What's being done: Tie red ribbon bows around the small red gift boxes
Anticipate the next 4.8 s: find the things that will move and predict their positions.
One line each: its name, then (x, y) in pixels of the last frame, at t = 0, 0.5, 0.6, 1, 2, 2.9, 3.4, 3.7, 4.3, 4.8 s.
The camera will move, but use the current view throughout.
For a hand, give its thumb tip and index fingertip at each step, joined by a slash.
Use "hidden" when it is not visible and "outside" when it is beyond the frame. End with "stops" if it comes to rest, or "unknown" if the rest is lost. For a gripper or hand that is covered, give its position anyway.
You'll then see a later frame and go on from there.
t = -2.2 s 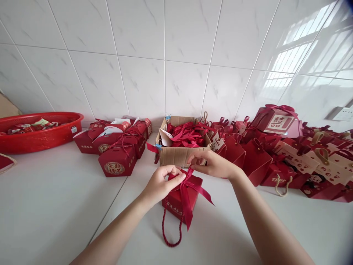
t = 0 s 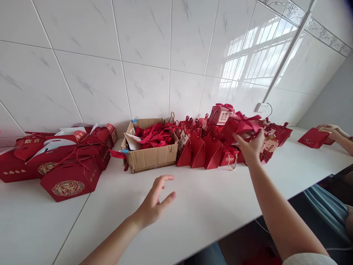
small red gift box with ribbon bow: (217, 149) (231, 136) (230, 136) (230, 139) stops
small red gift box with cord handles: (72, 179) (72, 179) (72, 179) (72, 179) (70, 177) (56, 176) (130, 194) (155, 190) (159, 191) (159, 192)
red satin ribbon: hidden hidden hidden hidden (162, 157) (169, 216) (192, 202) (194, 199) (193, 196) (196, 198)
left hand: (175, 192)/(175, 180) (172, 191)/(175, 177) (172, 190)/(175, 177) (172, 191)/(174, 180) (93, 173)/(36, 174) (73, 179)/(4, 183) (125, 205)/(106, 173) (150, 197)/(147, 173) (160, 194)/(157, 193) (145, 169)/(150, 173)

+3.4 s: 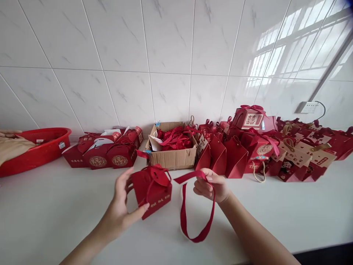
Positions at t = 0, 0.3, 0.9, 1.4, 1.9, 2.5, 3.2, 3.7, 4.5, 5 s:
small red gift box with cord handles: (152, 190) (173, 190) (177, 192) (177, 193) (177, 194) (178, 191) (180, 186) (182, 196) (181, 182) (180, 191)
red satin ribbon: (210, 210) (211, 207) (211, 204) (214, 206) (204, 202) (203, 201) (199, 190) (199, 184) (205, 195) (207, 206)
left hand: (147, 199)/(134, 169) (168, 197)/(166, 173) (177, 196)/(175, 194) (165, 169)/(170, 173) (165, 174)/(159, 187) (163, 173)/(171, 173) (168, 183)/(168, 174) (163, 183)/(168, 185) (176, 208)/(175, 178) (171, 197)/(178, 182)
right hand: (207, 179)/(209, 186) (206, 163)/(206, 167) (204, 162)/(206, 166) (201, 169)/(205, 175) (201, 166)/(202, 170) (196, 168)/(203, 172) (202, 168)/(207, 176) (204, 165)/(208, 174) (199, 166)/(210, 173) (196, 173)/(208, 178)

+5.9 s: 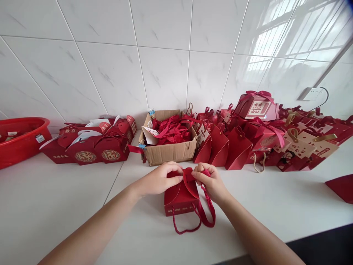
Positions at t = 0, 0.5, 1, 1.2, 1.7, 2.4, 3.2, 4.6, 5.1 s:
small red gift box with cord handles: (181, 192) (165, 199) (165, 199) (165, 199) (165, 199) (177, 184) (179, 184) (178, 184) (181, 189)
red satin ribbon: (209, 202) (211, 186) (179, 172) (179, 175) (129, 183) (208, 155) (189, 172) (149, 159) (152, 166)
left hand: (185, 177)/(185, 180) (167, 160)/(164, 166) (130, 141)/(128, 151) (107, 134)/(108, 142) (104, 171)/(105, 180) (171, 177)/(162, 183) (166, 176)/(154, 191) (104, 124)/(105, 128) (100, 122)/(99, 131)
right hand: (193, 172)/(206, 178) (198, 168)/(210, 179) (224, 165)/(232, 175) (232, 167)/(240, 175) (141, 171)/(135, 192) (245, 110)/(244, 126) (170, 161)/(185, 165) (194, 182)/(195, 174) (201, 186)/(210, 184)

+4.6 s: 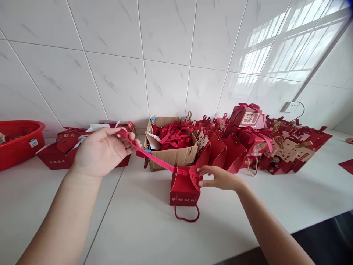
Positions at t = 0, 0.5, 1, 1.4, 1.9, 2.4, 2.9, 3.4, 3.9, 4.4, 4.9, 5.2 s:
small red gift box with cord handles: (185, 186) (189, 189) (184, 188) (184, 188) (184, 188) (184, 188) (184, 188) (184, 196) stops
red satin ribbon: (160, 162) (164, 168) (162, 169) (166, 166) (194, 164) (184, 148) (187, 144) (185, 149) (185, 150) (185, 154) (178, 156) (184, 146)
left hand: (122, 129)/(124, 132) (122, 127)/(124, 135) (131, 132)/(130, 138) (141, 114)/(140, 123) (161, 118)/(163, 111) (186, 116)/(180, 101) (194, 116)/(189, 114) (191, 116)/(187, 112) (200, 122)/(195, 116) (194, 126)/(190, 120) (185, 133)/(185, 142) (184, 139)/(191, 138)
right hand: (199, 184)/(198, 177) (206, 188)/(213, 186) (203, 192)/(194, 185) (204, 157)/(199, 158) (203, 132)/(205, 135) (193, 120)/(192, 121) (194, 114)/(195, 116) (193, 121)/(194, 123) (197, 116)/(193, 126) (196, 119)/(195, 125) (193, 142)/(191, 147) (195, 136)/(189, 138)

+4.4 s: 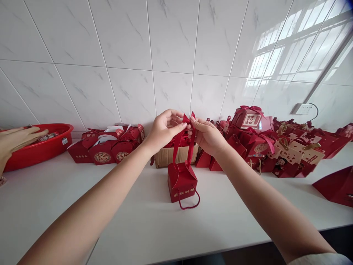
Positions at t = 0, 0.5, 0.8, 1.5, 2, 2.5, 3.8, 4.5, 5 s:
small red gift box with cord handles: (182, 183) (182, 183) (182, 183) (182, 183) (182, 182) (181, 182) (184, 189) (183, 192) (183, 192)
red satin ribbon: (181, 147) (177, 150) (182, 142) (183, 141) (181, 172) (181, 171) (191, 175) (191, 180) (189, 178)
left hand: (189, 124)/(186, 120) (182, 131)/(182, 138) (181, 136)/(188, 135) (162, 132)/(166, 130) (125, 182)/(126, 179) (142, 183)/(142, 179) (181, 177)/(169, 177) (189, 162)/(188, 165) (178, 175)/(171, 183)
right hand: (191, 118)/(190, 123) (190, 138)/(188, 143) (191, 133)/(187, 135) (204, 132)/(201, 137) (228, 167)/(231, 175) (222, 165)/(223, 164) (197, 169)/(198, 177) (186, 171)/(187, 173) (188, 171)/(187, 176)

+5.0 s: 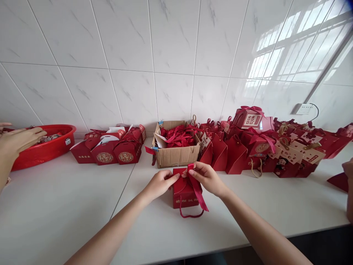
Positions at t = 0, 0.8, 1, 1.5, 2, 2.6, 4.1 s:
red satin ribbon: (191, 177) (186, 174) (185, 172) (185, 169) (188, 165) (186, 167) (188, 180)
left hand: (180, 174)/(173, 182) (170, 170)/(172, 170) (175, 164)/(178, 167) (186, 158)/(188, 159) (192, 154)/(189, 147) (175, 162)/(178, 160) (182, 173)/(185, 175)
right hand: (190, 170)/(189, 175) (187, 170)/(185, 173) (187, 171)/(182, 171) (186, 174)/(180, 172) (184, 173)/(185, 177) (187, 171)/(192, 172) (187, 174)/(186, 183)

